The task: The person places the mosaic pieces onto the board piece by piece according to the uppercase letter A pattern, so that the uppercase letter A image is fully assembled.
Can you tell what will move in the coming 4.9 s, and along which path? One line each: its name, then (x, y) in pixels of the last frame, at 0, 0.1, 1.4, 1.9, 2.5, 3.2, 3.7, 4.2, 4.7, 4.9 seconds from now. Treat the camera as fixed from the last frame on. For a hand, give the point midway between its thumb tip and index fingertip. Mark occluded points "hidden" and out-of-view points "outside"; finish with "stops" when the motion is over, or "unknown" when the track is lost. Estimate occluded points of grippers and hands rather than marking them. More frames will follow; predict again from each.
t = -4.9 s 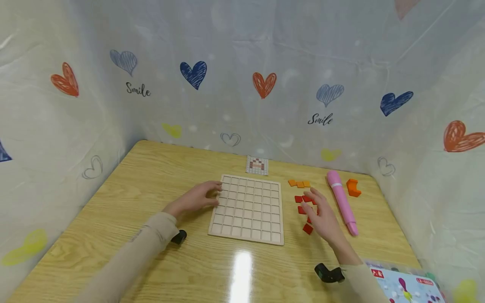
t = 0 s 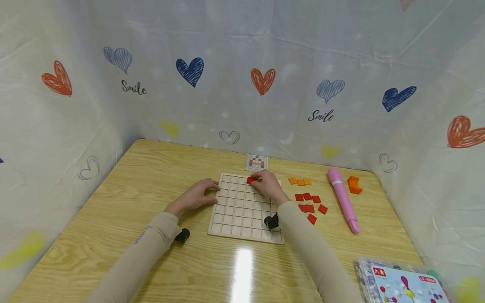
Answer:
red square mosaic tile: (308, 227) (308, 227) (308, 227) (308, 227) (308, 227) (308, 227) (308, 226) (309, 227) (303, 215) (295, 205)
right hand: (248, 180) (248, 180) (249, 181) (251, 179) (297, 202) (311, 227) (309, 230) (309, 230) (303, 216) (295, 207)

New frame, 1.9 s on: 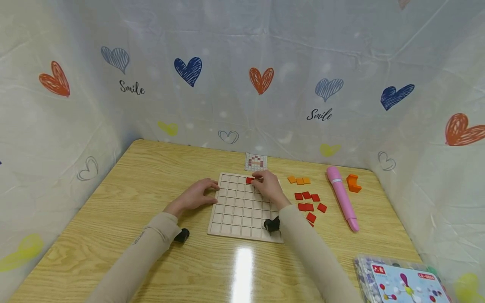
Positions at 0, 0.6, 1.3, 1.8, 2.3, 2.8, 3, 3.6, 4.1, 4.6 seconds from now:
red square mosaic tile: (308, 226) (308, 226) (308, 226) (308, 225) (308, 226) (302, 214) (294, 204) (267, 192) (250, 185) (243, 186)
right hand: (250, 178) (296, 201) (311, 225) (309, 228) (308, 229) (303, 215) (295, 206) (266, 192) (249, 185) (243, 186)

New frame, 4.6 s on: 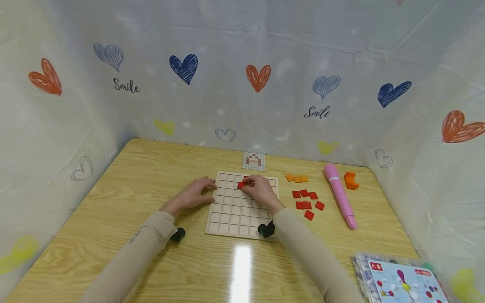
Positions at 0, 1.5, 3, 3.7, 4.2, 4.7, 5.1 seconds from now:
right hand: (240, 185) (238, 185) (317, 209) (310, 213) (307, 217) (305, 220) (303, 216)

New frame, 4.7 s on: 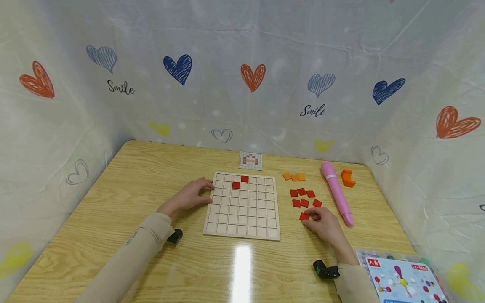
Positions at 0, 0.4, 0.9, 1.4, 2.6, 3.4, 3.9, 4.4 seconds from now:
red square mosaic tile: (304, 216) (301, 214) (286, 197) (268, 185) (253, 187) stops
right hand: (302, 218) (300, 215) (285, 198) (266, 187) (252, 187) (250, 186) (264, 186) (300, 196)

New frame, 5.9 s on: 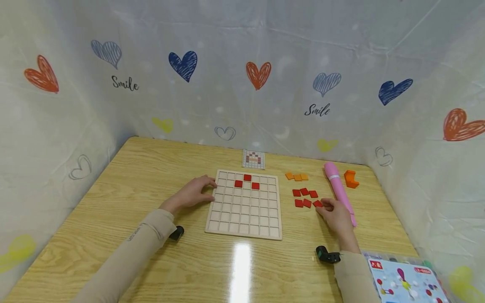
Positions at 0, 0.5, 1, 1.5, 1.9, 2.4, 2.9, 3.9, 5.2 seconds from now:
red square mosaic tile: (318, 204) (317, 205) (316, 205) (313, 195) (296, 188) (266, 186) (248, 186) (230, 191) (228, 190)
right hand: (317, 205) (318, 208) (316, 207) (313, 196) (295, 188) (266, 187) (247, 187) (229, 190) (227, 190)

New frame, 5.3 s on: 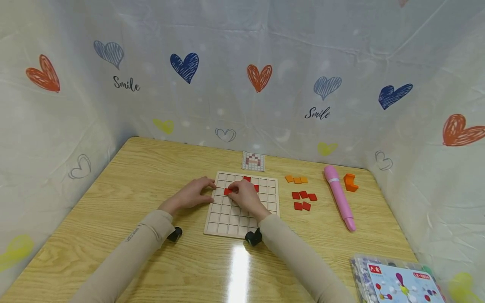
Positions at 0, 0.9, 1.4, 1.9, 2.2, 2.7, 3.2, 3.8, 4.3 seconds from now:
right hand: (226, 192) (256, 204) (279, 208) (309, 198) (314, 200) (309, 206) (309, 209) (307, 209) (310, 203)

